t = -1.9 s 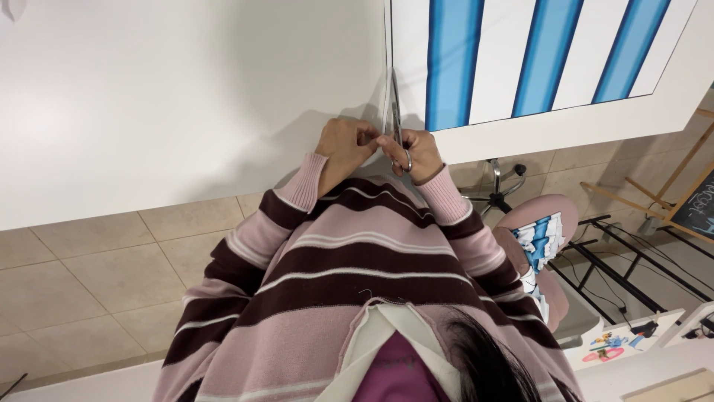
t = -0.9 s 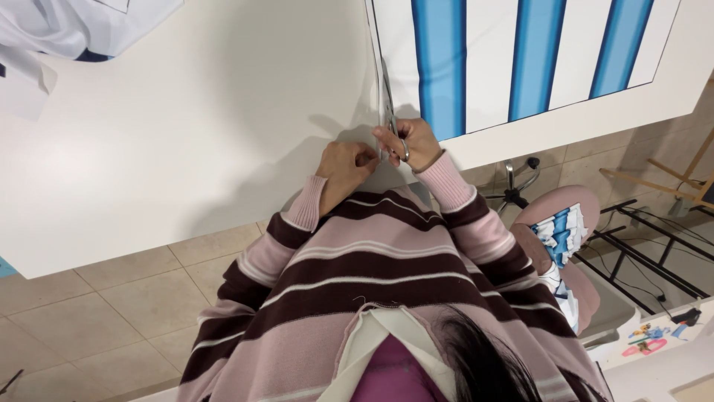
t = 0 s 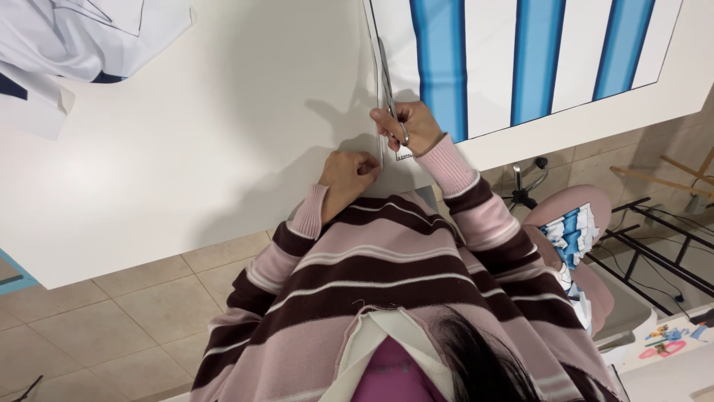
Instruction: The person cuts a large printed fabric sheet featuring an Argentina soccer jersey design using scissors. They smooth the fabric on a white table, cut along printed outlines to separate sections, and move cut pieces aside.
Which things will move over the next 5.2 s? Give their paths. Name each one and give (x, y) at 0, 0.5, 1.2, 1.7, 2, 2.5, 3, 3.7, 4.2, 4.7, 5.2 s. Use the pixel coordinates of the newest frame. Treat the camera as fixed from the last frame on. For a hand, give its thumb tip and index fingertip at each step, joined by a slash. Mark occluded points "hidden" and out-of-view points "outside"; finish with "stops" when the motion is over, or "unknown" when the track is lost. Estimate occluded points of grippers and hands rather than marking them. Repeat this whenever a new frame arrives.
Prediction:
metal scissors: (389, 98) (390, 93) (389, 75) (386, 56) (385, 54) (389, 34) (391, 13) outside outside outside outside
thin white fabric strip: (379, 128) (381, 132) (381, 128) (380, 125) (380, 124) (383, 120) (385, 114) (384, 106) (384, 101) (384, 96) (386, 93)
left hand: (376, 171)/(374, 167) (378, 173)/(376, 169) (379, 173)/(376, 171) (380, 174)/(377, 173) (379, 176)/(376, 174) (382, 177)/(379, 175) (386, 179)/(382, 176) (387, 180)/(383, 177) stops
right hand: (372, 112)/(384, 135) (373, 109)/(389, 131) (371, 90)/(390, 114) (367, 67)/(385, 97) (366, 67)/(387, 96) (369, 47)/(385, 78) (371, 27)/(383, 60) (368, 2)/(381, 37) outside/(391, 32) outside/(386, 13) outside

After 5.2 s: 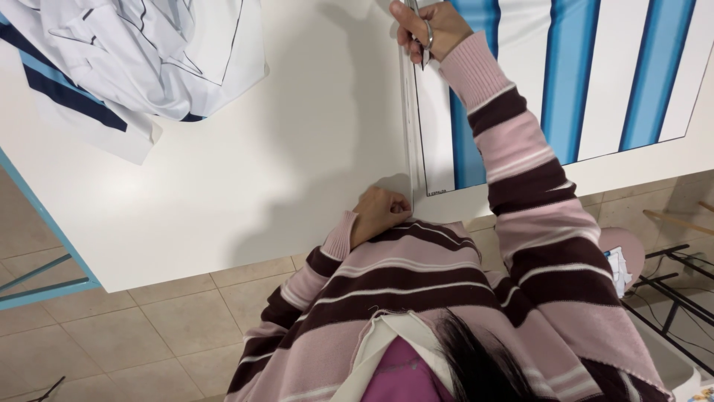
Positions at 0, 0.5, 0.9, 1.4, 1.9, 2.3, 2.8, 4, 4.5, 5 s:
metal scissors: (418, 16) (422, 15) (428, 10) outside outside (469, 61) (614, 151) (654, 134) (491, 204) (451, 184)
blue and white striped printed fabric sheet: (558, 78) (558, 78) (558, 78) (558, 78) (558, 78) (558, 78) (541, 65) (519, 84) (515, 114) (512, 123)
thin white fabric strip: (407, 132) (409, 131) (410, 128) (410, 122) (411, 115) (313, 74) (313, 187) stops
left hand: (407, 214)/(406, 211) (409, 216)/(408, 213) (411, 217)/(408, 214) (413, 219)/(408, 213) (411, 212)/(409, 207) (258, 145)/(246, 133) (345, 96)/(334, 53) (384, 205)/(377, 178) (429, 175)/(425, 164) (420, 182)/(419, 177)
right hand: (391, 11)/(405, 48) (392, 6)/(413, 44) outside/(405, 19) outside/(409, 10) outside/(412, 0) (448, 92)/(459, 87) (577, 158)/(628, 136) (618, 133)/(657, 119) (482, 217)/(481, 210) (445, 199)/(446, 206)

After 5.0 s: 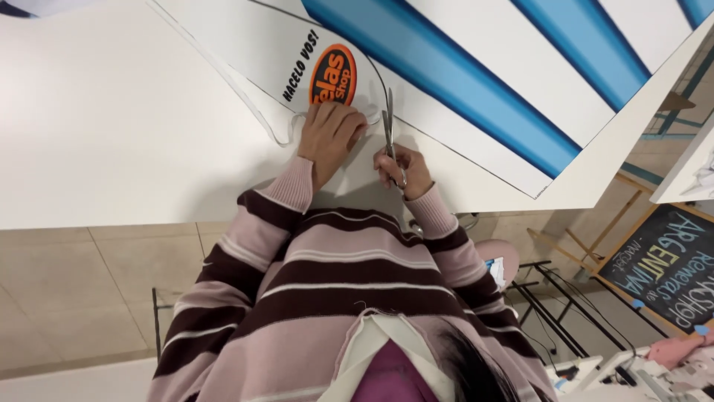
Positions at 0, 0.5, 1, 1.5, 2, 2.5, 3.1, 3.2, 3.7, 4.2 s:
metal scissors: (389, 140) (395, 132) (399, 136) (404, 118) (408, 117) (414, 112) (422, 102) (425, 101) (426, 87) (433, 87)
blue and white striped printed fabric sheet: (496, 61) (501, 61) (499, 61) (500, 53) (494, 50) (495, 41) (489, 34) (489, 33) (484, 27) (477, 21)
right hand: (381, 154)/(378, 164) (384, 156)/(388, 163) (384, 162)/(393, 168) (394, 144)/(399, 151) (398, 150)/(408, 152) (405, 142)/(413, 144) (415, 139)/(427, 136) (418, 140)/(432, 136) (423, 129)/(432, 125) (431, 130)/(442, 126)

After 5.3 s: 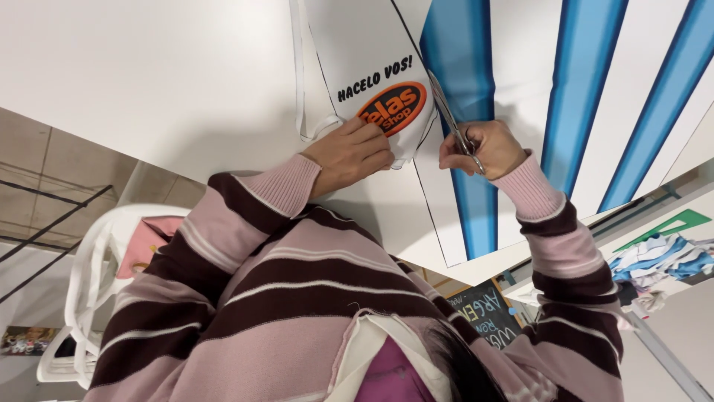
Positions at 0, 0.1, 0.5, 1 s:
metal scissors: (451, 123) (452, 120) (455, 112) (457, 105)
right hand: (439, 163)/(448, 159) (438, 160)/(446, 153) (442, 155)/(451, 148) (444, 151)/(451, 141)

